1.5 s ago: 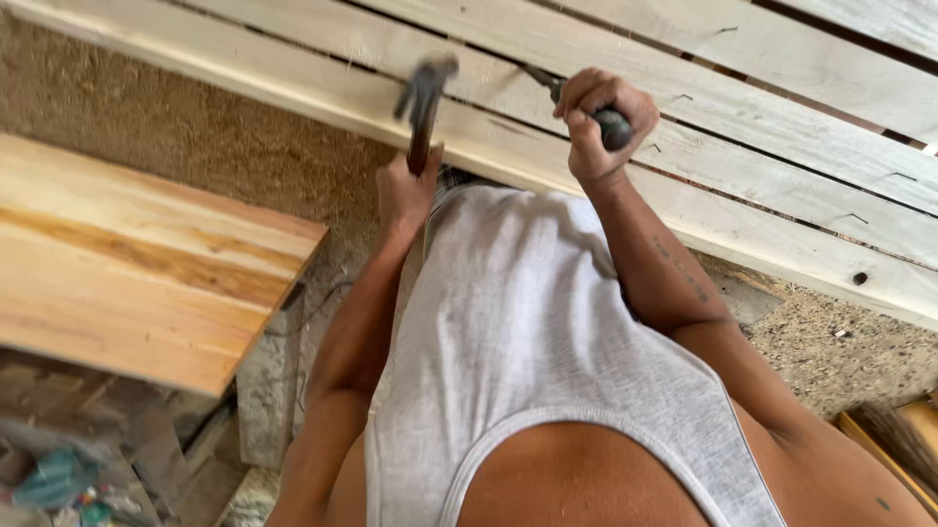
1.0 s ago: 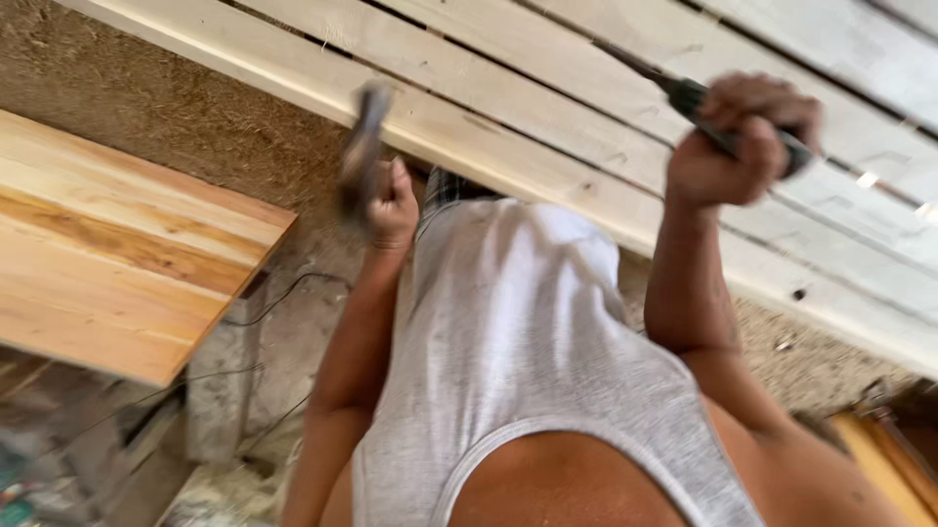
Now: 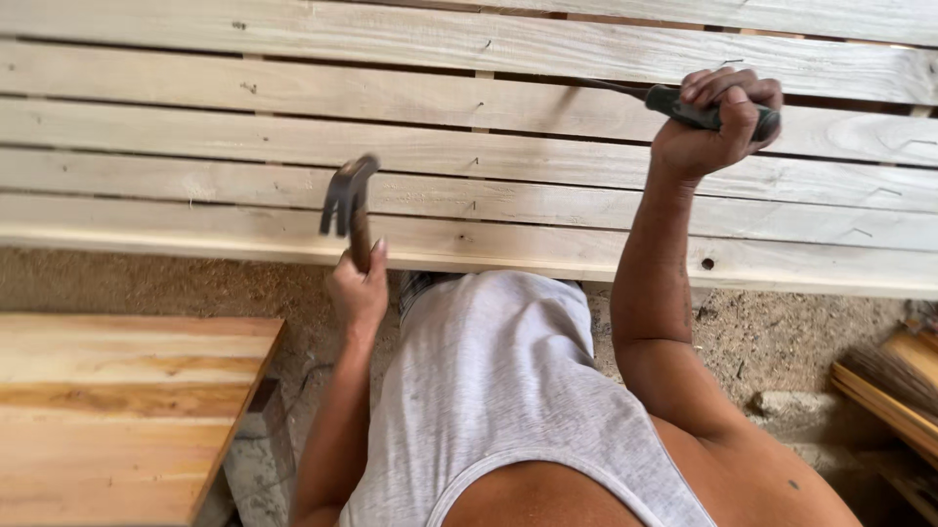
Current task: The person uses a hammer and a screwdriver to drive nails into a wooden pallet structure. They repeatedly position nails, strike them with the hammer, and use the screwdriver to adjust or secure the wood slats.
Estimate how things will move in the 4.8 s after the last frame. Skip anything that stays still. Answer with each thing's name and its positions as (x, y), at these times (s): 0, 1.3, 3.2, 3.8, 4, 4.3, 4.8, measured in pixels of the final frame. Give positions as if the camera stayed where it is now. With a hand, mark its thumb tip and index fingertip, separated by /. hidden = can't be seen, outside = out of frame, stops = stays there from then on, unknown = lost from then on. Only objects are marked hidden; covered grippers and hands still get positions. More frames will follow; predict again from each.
claw hammer with wooden handle: (356, 220) (423, 151) (416, 157) (436, 177) (442, 179) (445, 166) (484, 169)
green-handled screwdriver (chisel): (683, 107) (703, 155) (937, 62) outside outside outside outside
left hand: (380, 242)/(378, 261) (469, 138)/(457, 140) (439, 194)/(429, 216) (470, 188)/(468, 210) (473, 188)/(474, 211) (479, 182)/(481, 203) (529, 191)/(526, 209)
right hand: (738, 92)/(732, 103) (768, 149)/(763, 153) outside outside outside outside outside

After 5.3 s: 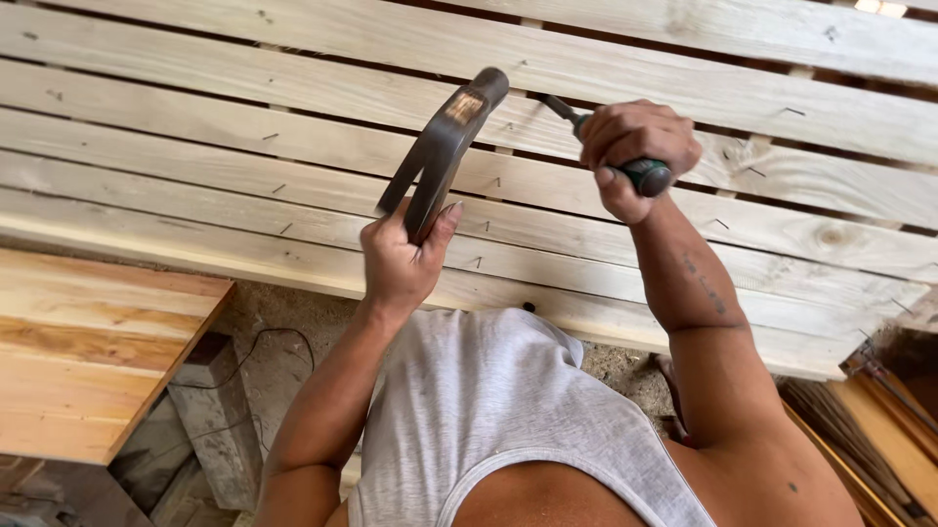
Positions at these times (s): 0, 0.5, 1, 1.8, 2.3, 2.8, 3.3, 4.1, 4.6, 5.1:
claw hammer with wooden handle: (440, 164) (440, 238) (475, 102) (474, 129) (440, 235) (462, 171) (458, 187) (394, 222) (386, 270) (518, 272)
green-handled screwdriver (chisel): (604, 142) (600, 147) (607, 142) (605, 153) (622, 140) (629, 181) (743, 296) (681, 256) (644, 312) (814, 319)
left hand: (445, 220)/(439, 220) (478, 199)/(453, 171) (487, 162)/(467, 167) (479, 174)/(458, 184) (460, 267)/(452, 253) (475, 199)/(461, 203) (470, 214)/(458, 218) (407, 253)/(394, 266) (406, 296)/(399, 312) (525, 301)/(506, 310)
right hand: (599, 157)/(608, 163) (595, 166)/(606, 170) (613, 163)/(616, 165) (605, 167)/(606, 163) (626, 147)/(624, 153) (649, 180)/(651, 183) (799, 312)/(796, 312) (744, 259)/(741, 265) (598, 291)/(612, 300) (778, 256)/(796, 269)

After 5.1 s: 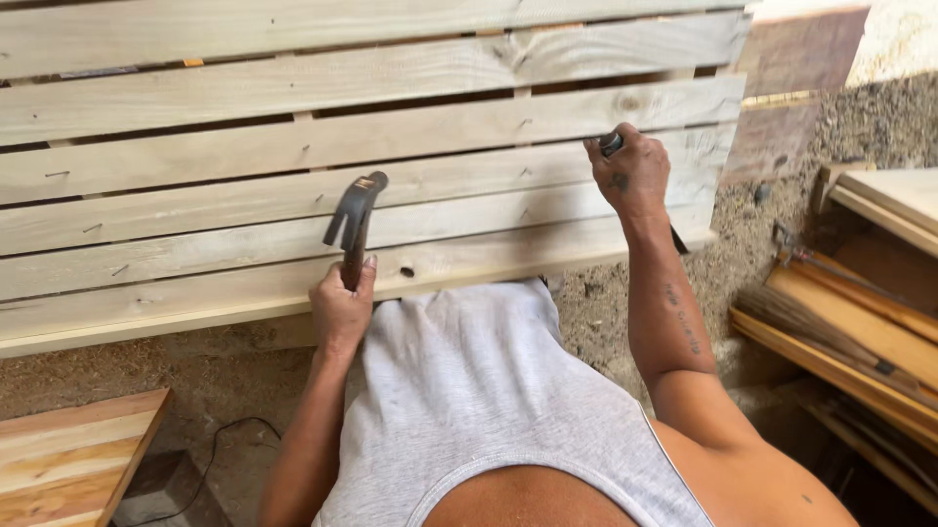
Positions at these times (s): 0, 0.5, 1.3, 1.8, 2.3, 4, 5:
claw hammer with wooden handle: (355, 234) (424, 189) (444, 159) (476, 121) (475, 103) (478, 50) (412, 232)
green-handled screwdriver (chisel): (639, 187) (776, 40) outside outside outside outside (571, 203)
left hand: (371, 259)/(361, 277) (447, 217)/(436, 240) (465, 183)/(459, 209) (496, 149)/(482, 173) (497, 130)/(481, 154) (485, 88)/(461, 111) (420, 254)/(411, 275)
right hand: (587, 143)/(606, 149) outside/(861, 10) outside outside outside outside (593, 101)/(646, 24)

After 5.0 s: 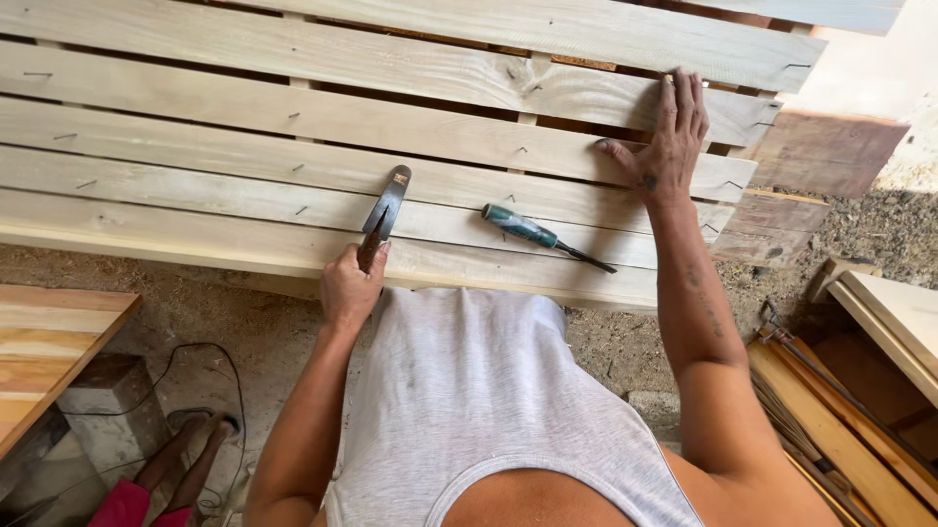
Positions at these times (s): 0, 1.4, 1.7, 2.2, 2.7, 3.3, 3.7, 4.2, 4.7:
claw hammer with wooden handle: (381, 222) (490, 102) (497, 111) (491, 212) (488, 148) (233, 268) (127, 255) (93, 230) outside
green-handled screwdriver (chisel): (542, 236) (542, 236) (542, 236) (542, 236) (542, 236) (487, 230) (450, 237) stops
left hand: (382, 247)/(370, 265) (499, 167)/(479, 167) (503, 176)/(477, 186) (531, 200)/(515, 187) (492, 190)/(463, 203) (263, 290)/(270, 312) (162, 276)/(174, 298) (124, 253)/(141, 274) outside/(21, 227)
right hand: (590, 137)/(659, 73) (602, 110)/(660, 48) (599, 123)/(657, 56) (602, 118)/(667, 52) (611, 115)/(655, 60) (491, 203)/(508, 175) (396, 149)/(438, 95) (390, 141)/(438, 92) (397, 144)/(452, 84)

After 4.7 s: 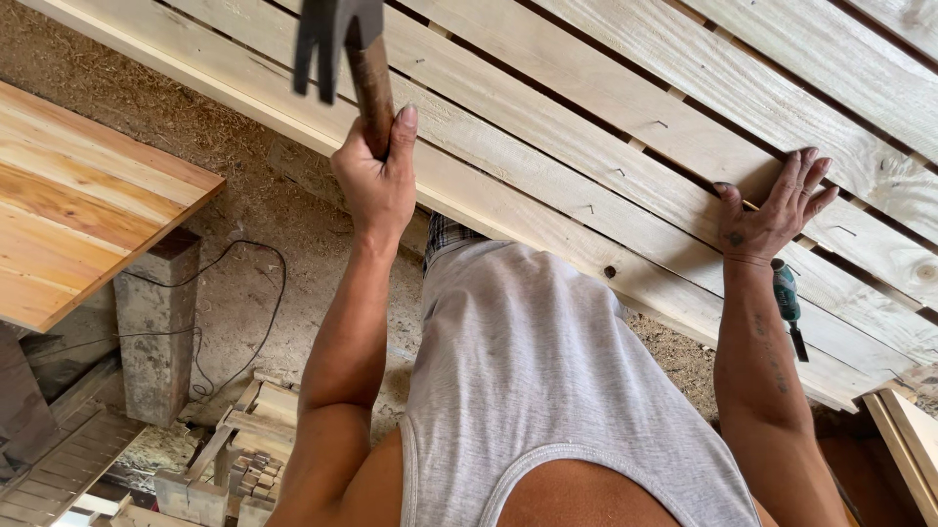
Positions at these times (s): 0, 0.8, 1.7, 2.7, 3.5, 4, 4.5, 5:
claw hammer with wooden handle: (363, 66) (358, 121) (495, 179) (479, 218) (454, 226) (464, 240) (474, 245) (465, 237)
green-handled screwdriver (chisel): (788, 305) (788, 305) (788, 305) (788, 305) (826, 315) (649, 331) (552, 196) (541, 187)
left hand: (409, 123)/(410, 144) (419, 118)/(423, 124) (501, 207)/(485, 222) (484, 241)/(472, 253) (470, 257)/(458, 265) (467, 267)/(460, 275) (481, 268)/(468, 278) (481, 266)/(470, 279)
right hand: (728, 188)/(800, 153) (718, 176)/(797, 148) (675, 222)/(727, 169) (679, 206)/(710, 172) (880, 229)/(913, 236) (768, 203)/(773, 190) (610, 79)/(606, 72) (583, 119)/(578, 124)

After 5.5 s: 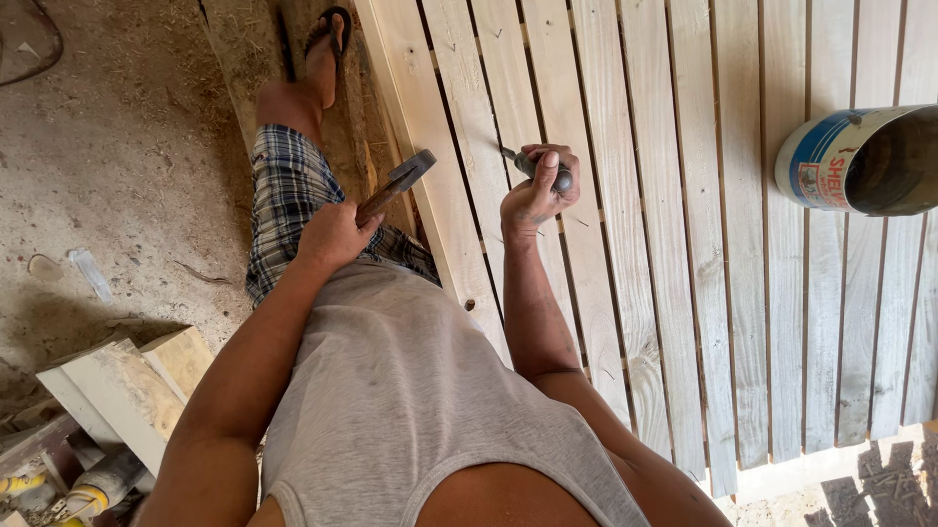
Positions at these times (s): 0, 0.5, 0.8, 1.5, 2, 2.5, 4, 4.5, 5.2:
claw hammer with wooden handle: (390, 190) (392, 196) (392, 197) (425, 219) (474, 213) (427, 173) (474, 31) (396, 64) (427, 51)
green-handled screwdriver (chisel): (533, 167) (545, 148) (519, 162) (509, 126) (505, 137) (508, 126) (516, 117) (502, 133) (500, 140)
left hand: (381, 219)/(356, 224) (381, 219)/(359, 225) (383, 223)/(368, 220) (393, 233)/(381, 223) (442, 169)/(428, 167) (396, 212)/(387, 197) (484, 74)/(476, 94) (418, 104)/(400, 132) (435, 96)/(426, 95)
right hand: (552, 152)/(540, 157) (567, 132)/(554, 145) (521, 163)/(522, 169) (510, 131)/(513, 132) (492, 127)/(500, 130) (489, 135)/(497, 134) (497, 116)/(504, 117) (489, 129)/(495, 124) (484, 139)/(490, 134)

